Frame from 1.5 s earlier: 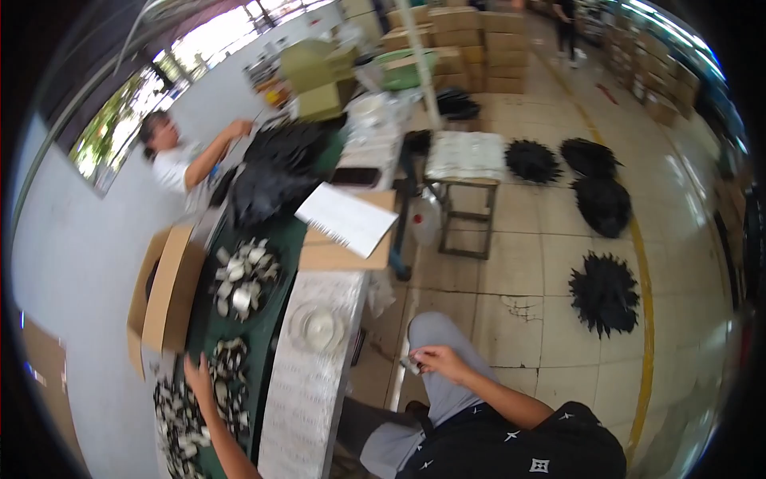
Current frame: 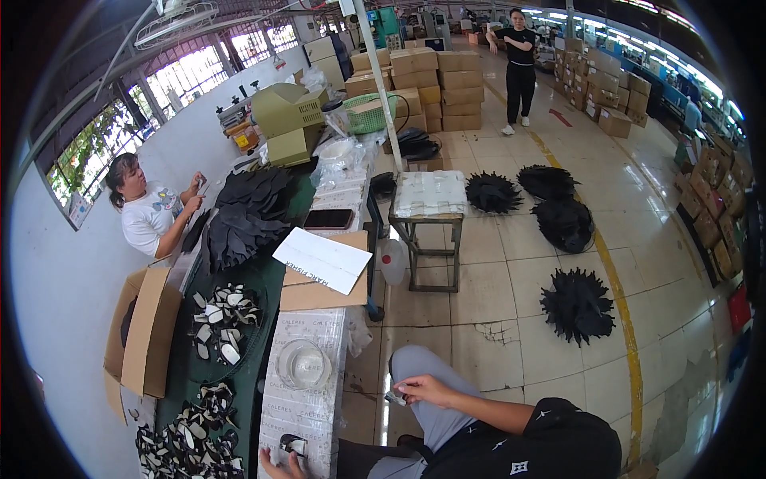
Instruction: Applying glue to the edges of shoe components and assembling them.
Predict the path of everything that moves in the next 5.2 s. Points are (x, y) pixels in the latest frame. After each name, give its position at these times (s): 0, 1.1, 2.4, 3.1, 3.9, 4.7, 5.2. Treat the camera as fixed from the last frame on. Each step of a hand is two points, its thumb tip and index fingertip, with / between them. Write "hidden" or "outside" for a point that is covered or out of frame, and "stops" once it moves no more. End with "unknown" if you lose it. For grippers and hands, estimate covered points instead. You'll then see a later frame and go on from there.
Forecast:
small gray rubbery wiping pad: (396, 396) (393, 373) (369, 418) (359, 421) (369, 406) (368, 420) (368, 414)
black and white shoe heel: (293, 445) (340, 425) (354, 424) stops
left hand: (287, 454)/(270, 452) (338, 438)/(332, 426) (350, 435)/(349, 424) (360, 435)/(354, 425) (359, 436)/(356, 426) (351, 432)/(352, 425) (346, 433)/(351, 426)
right hand: (401, 387)/(394, 388) (403, 370)/(391, 358) (381, 409)/(366, 404) (377, 419)/(359, 415) (382, 404)/(367, 395) (379, 418)/(364, 409) (380, 410)/(367, 401)

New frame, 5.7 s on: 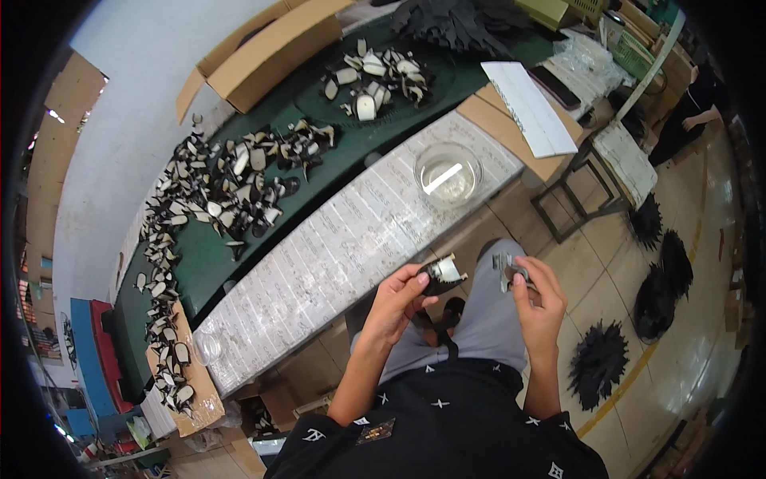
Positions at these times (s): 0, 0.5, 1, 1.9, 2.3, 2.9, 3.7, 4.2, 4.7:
small gray rubbery wiping pad: (509, 271) (488, 280) (477, 273) (485, 273) (490, 284) (516, 290) (481, 300) (493, 301) (482, 301)
black and white shoe heel: hidden hidden hidden (266, 186) (441, 300) (452, 290) (464, 287) stops
left hand: (421, 275)/(431, 271) (336, 81)/(317, 63) (287, 177)/(267, 152) (258, 177)/(269, 167) (430, 299)/(448, 290) (438, 296)/(444, 283) (456, 293)/(459, 283) (454, 294)/(457, 284) (458, 299)/(457, 287)
right hand: (519, 277)/(520, 261) (503, 276)/(498, 268) (488, 274)/(482, 266) (500, 273)/(492, 263) (502, 281)/(495, 272) (530, 296)/(524, 281) (488, 318)/(489, 298) (511, 307)/(505, 290) (491, 313)/(490, 296)

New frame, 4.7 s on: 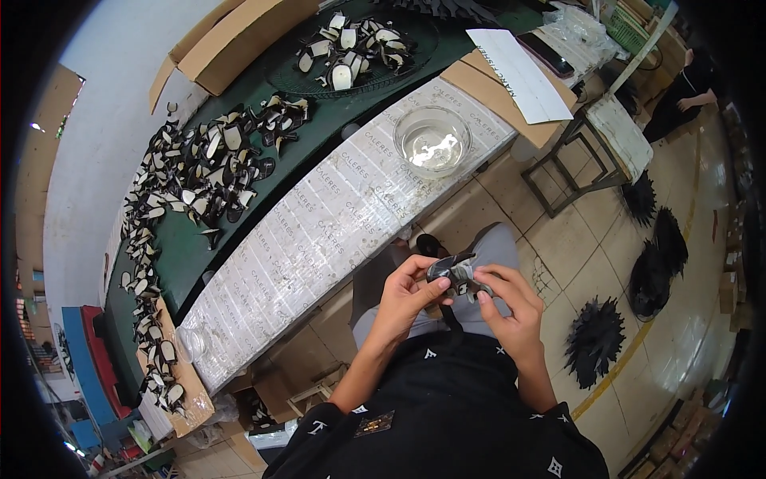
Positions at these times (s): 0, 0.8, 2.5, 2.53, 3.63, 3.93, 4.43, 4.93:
small gray rubbery wiping pad: (473, 281) (484, 276) (500, 332) (497, 333) (496, 264) (483, 255) stops
black and white shoe heel: (449, 272) (444, 267) (469, 305) (469, 309) (482, 302) (472, 283) (483, 265) hidden
left hand: (445, 280)/(444, 266) (431, 269)/(436, 262) (457, 311)/(456, 298) (459, 315)/(457, 301) (451, 295)/(462, 280) (435, 272)/(457, 252) (449, 253)/(473, 243) (312, 50)/(290, 39)
right hand: (484, 295)/(482, 276) (496, 285)/(498, 265) (507, 339)/(512, 323) (506, 340)/(510, 325) (513, 264)/(504, 255) (498, 253)/(490, 247) stops

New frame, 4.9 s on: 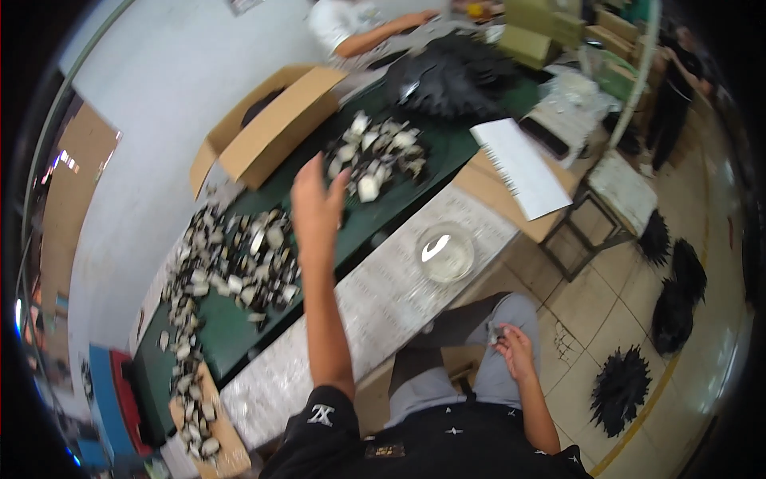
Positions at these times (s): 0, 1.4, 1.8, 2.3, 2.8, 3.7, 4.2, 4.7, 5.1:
small gray rubbery wiping pad: (494, 334) (483, 330) (486, 329) (487, 331) (487, 329) (521, 341) (493, 342) (499, 354) (499, 346)
black and white shoe heel: hidden (415, 360) (447, 409) (431, 404) (470, 334) (492, 328) (479, 336) stops
left hand: (342, 178)/(322, 163) (414, 342)/(425, 331) (444, 419)/(464, 401) (432, 388)/(446, 384) (454, 332)/(463, 327) (480, 334)/(485, 319) (471, 341)/(478, 326) stops
right hand: (508, 330)/(502, 325) (496, 329)/(487, 323) (497, 329)/(489, 323) (498, 330)/(490, 325) (500, 328)/(491, 323) (531, 354)/(535, 336) (499, 363)/(498, 347) (513, 358)/(509, 342) (509, 355)/(508, 339)

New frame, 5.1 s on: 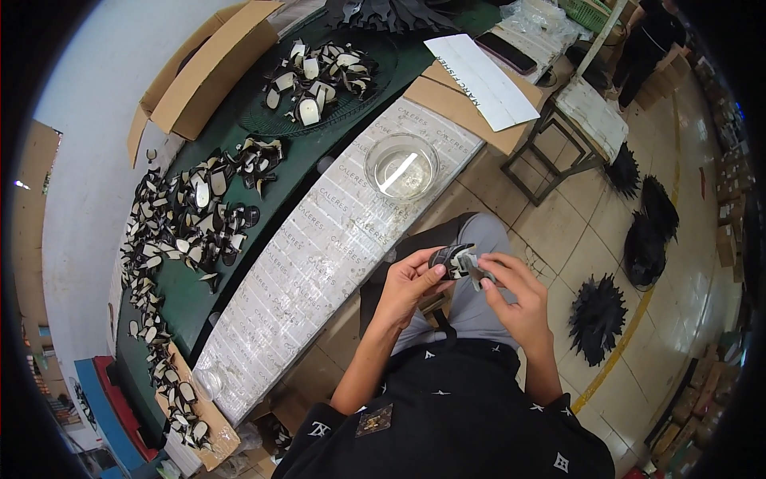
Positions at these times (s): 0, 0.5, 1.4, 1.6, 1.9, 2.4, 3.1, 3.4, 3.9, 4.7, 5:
small gray rubbery wiping pad: (476, 271) (469, 259) (469, 272) (470, 272) (488, 264) (490, 262) (471, 268) (480, 260) (486, 276) (471, 274) (477, 271)
black and white shoe heel: (451, 260) (449, 261) (446, 261) (446, 262) (450, 259) (450, 258) (452, 265) (451, 269) (427, 310) (440, 304) (430, 280)
left hand: (442, 267)/(446, 251) (441, 268)/(445, 251) (434, 261)/(441, 257) (437, 261)/(440, 257) (433, 260)/(439, 257) (432, 257)/(439, 256) (446, 271)/(448, 262) (444, 274)/(445, 266) (420, 312)/(420, 307) (433, 311)/(435, 304) (415, 283)/(417, 268)
right hand: (488, 281)/(486, 262) (478, 276)/(476, 255) (480, 280)/(477, 261) (480, 282)/(478, 261) (495, 277)/(497, 257) (496, 275)/(497, 256) (483, 280)/(480, 261) (491, 273)/(490, 254) (499, 274)/(491, 267) (486, 267)/(477, 265) (492, 264)/(483, 261)

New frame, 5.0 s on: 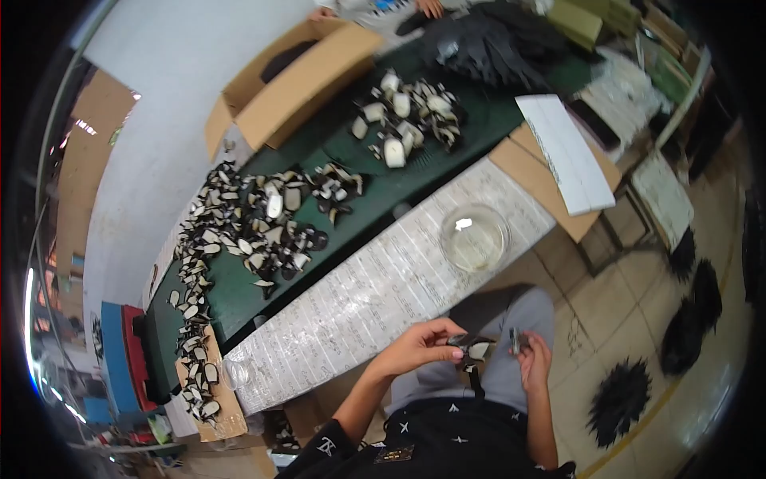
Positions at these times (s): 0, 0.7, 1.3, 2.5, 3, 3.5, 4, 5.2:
small gray rubbery wiping pad: (518, 341) (518, 333) (518, 338) (521, 352) (507, 353) (514, 358) (512, 351) (527, 354)
black and white shoe heel: hidden hidden (355, 280) (487, 332) (492, 336) (495, 336) stops
left hand: (458, 349)/(463, 335) (338, 213)/(329, 205) (346, 269)/(361, 263) (475, 333)/(484, 327) (485, 339)/(491, 337) (485, 340)/(490, 338) (488, 344)/(491, 340) (483, 338)/(487, 340)
right hand: (533, 338)/(526, 333) (532, 332)/(526, 327) (533, 337)/(528, 332) (532, 359)/(533, 345) (511, 364)/(516, 349) (531, 360)/(526, 346) (522, 362)/(523, 347) (535, 361)/(540, 345)

